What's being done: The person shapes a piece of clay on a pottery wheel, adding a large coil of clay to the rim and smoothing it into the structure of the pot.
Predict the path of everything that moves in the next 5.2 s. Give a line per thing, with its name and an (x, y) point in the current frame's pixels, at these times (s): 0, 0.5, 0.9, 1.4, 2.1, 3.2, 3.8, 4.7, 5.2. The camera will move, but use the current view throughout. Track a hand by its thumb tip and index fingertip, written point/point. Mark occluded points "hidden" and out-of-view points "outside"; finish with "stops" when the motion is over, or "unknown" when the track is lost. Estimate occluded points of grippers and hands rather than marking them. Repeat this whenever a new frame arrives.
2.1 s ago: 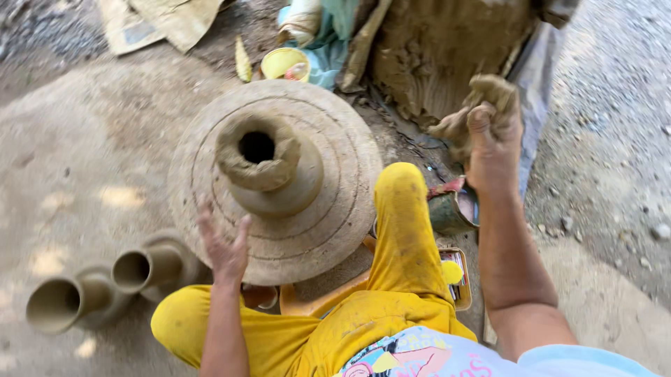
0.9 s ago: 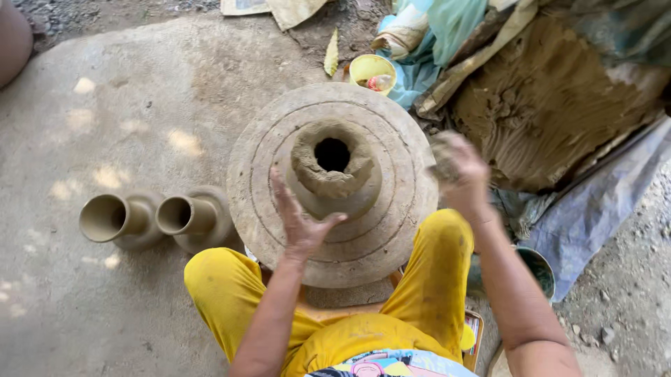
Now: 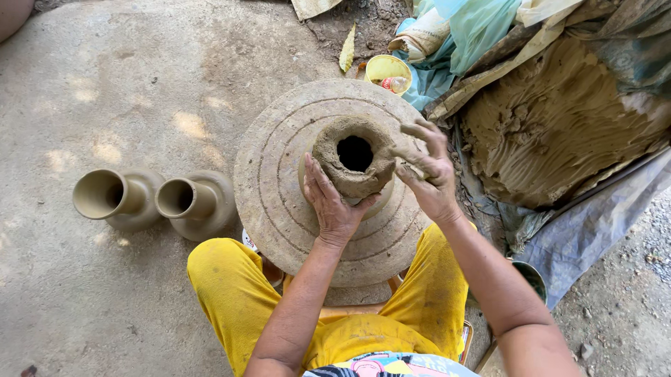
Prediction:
left hand: (382, 196)/(314, 161) (381, 194)/(316, 159) (368, 206)/(309, 163) (365, 200)/(311, 162) (365, 196)/(312, 161) (364, 197)/(311, 160) (378, 196)/(311, 144) (302, 145)/(314, 115) (327, 124)/(333, 111)
right hand: (381, 184)/(380, 166) (364, 186)/(365, 180) (401, 159)/(404, 140) (383, 196)/(384, 182) (375, 186)/(374, 179) (354, 191)/(352, 164) (341, 117)/(340, 117) (371, 120)/(369, 111) (366, 126)/(365, 124)

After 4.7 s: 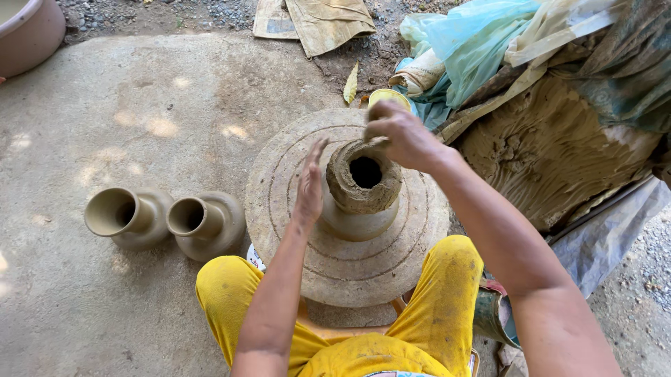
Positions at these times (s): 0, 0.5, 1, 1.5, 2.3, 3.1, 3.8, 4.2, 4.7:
left hand: (314, 166)/(324, 140) (337, 149)/(341, 137) (337, 149)/(338, 136) (387, 205)/(338, 157) (387, 222)/(340, 162) (386, 221)/(334, 161) (386, 219)/(335, 161) (387, 215)/(334, 162) (377, 232)/(329, 168)
right hand: (377, 146)/(375, 138) (372, 151)/(371, 150) (397, 156)/(393, 157) (393, 171)/(393, 153) (381, 201)/(385, 174) (380, 185)/(431, 146) (400, 194)/(376, 178) (374, 218)/(377, 173) (374, 209)/(412, 160)

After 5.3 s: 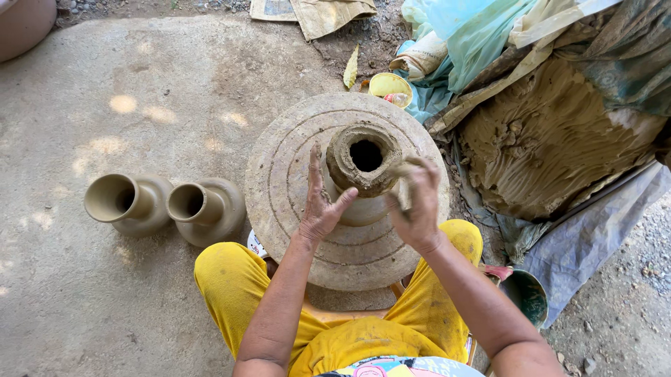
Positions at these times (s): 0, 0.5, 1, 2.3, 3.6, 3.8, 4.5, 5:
clay pot with thick rough rim: (361, 173) (361, 185) (358, 188) (360, 184) stops
left hand: (360, 194)/(314, 145) (363, 154)/(398, 106) (369, 137)/(402, 109) (357, 140)/(380, 101) (361, 131)/(381, 106) (362, 127)/(383, 87) (357, 140)/(373, 95) (361, 115)/(382, 82)
right hand: (381, 190)/(384, 166) (403, 257)/(404, 236) (389, 269)/(397, 258) (396, 240)/(403, 221) (390, 255)/(394, 244) (385, 249)/(392, 239) (378, 264)/(382, 250) (387, 253)/(393, 234)

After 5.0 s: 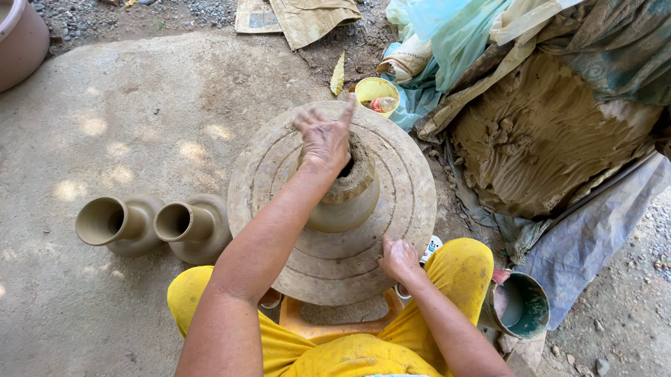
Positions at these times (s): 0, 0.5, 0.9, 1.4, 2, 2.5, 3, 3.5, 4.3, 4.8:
left hand: (339, 121)/(355, 87) (348, 136)/(370, 106) (347, 142)/(360, 97) (351, 133)/(368, 97) (354, 140)/(377, 109) (346, 149)/(367, 105) (350, 138)/(369, 101) (352, 146)/(377, 113) (341, 138)/(366, 100) (338, 144)/(356, 105)
right hand: (381, 258)/(387, 238) (379, 257)/(384, 239) (380, 263)/(382, 246) (381, 258)/(386, 234) (368, 273)/(372, 252) (378, 266)/(379, 239) (384, 249)/(390, 226) (370, 268)/(375, 243) (380, 258)/(387, 240) (372, 261)/(377, 243)

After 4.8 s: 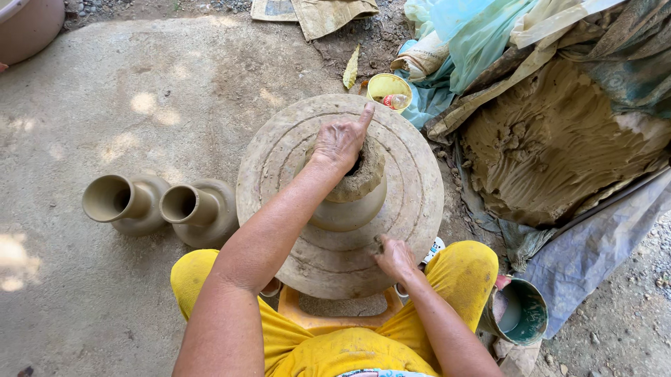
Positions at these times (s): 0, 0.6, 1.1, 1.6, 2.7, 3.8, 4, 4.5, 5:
left hand: (347, 139)/(368, 101) (346, 132)/(363, 97) (340, 139)/(350, 91) (345, 129)/(367, 92) (347, 132)/(362, 92) (351, 129)/(375, 87) (348, 139)/(359, 93) (354, 121)/(375, 92) (349, 131)/(367, 101)
right hand: (374, 258)/(379, 240) (369, 266)/(378, 246) (379, 246)/(388, 225) (376, 267)/(377, 246) (369, 275)/(375, 252) (372, 267)/(376, 247) (381, 254)/(382, 238) (377, 258)/(386, 244) (377, 265)/(380, 249)

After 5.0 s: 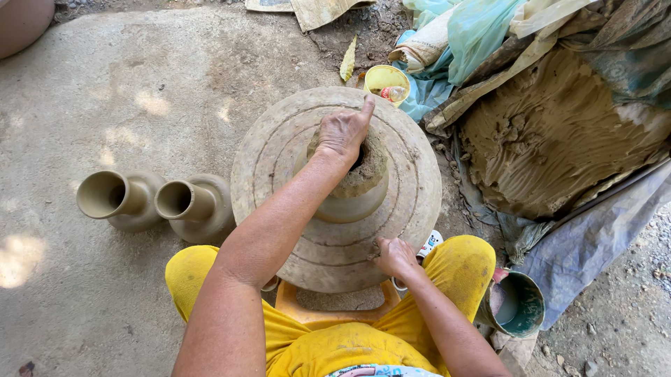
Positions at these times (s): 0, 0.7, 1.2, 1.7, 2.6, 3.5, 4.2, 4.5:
clay pot with thick rough rim: (349, 178) (348, 180) (346, 179) (345, 171) (346, 160) stops
left hand: (350, 122)/(369, 92) (343, 130)/(356, 92) (344, 138)/(352, 86) (353, 144)/(346, 88) (250, 186)/(225, 192) (281, 251)/(278, 270) (366, 291)/(367, 290) (365, 291)/(364, 289)
right hand: (377, 259)/(381, 242) (375, 243)/(384, 233) (384, 249)/(387, 234) (388, 243)/(393, 222) (388, 132)/(385, 122) (389, 149)/(390, 140) stops

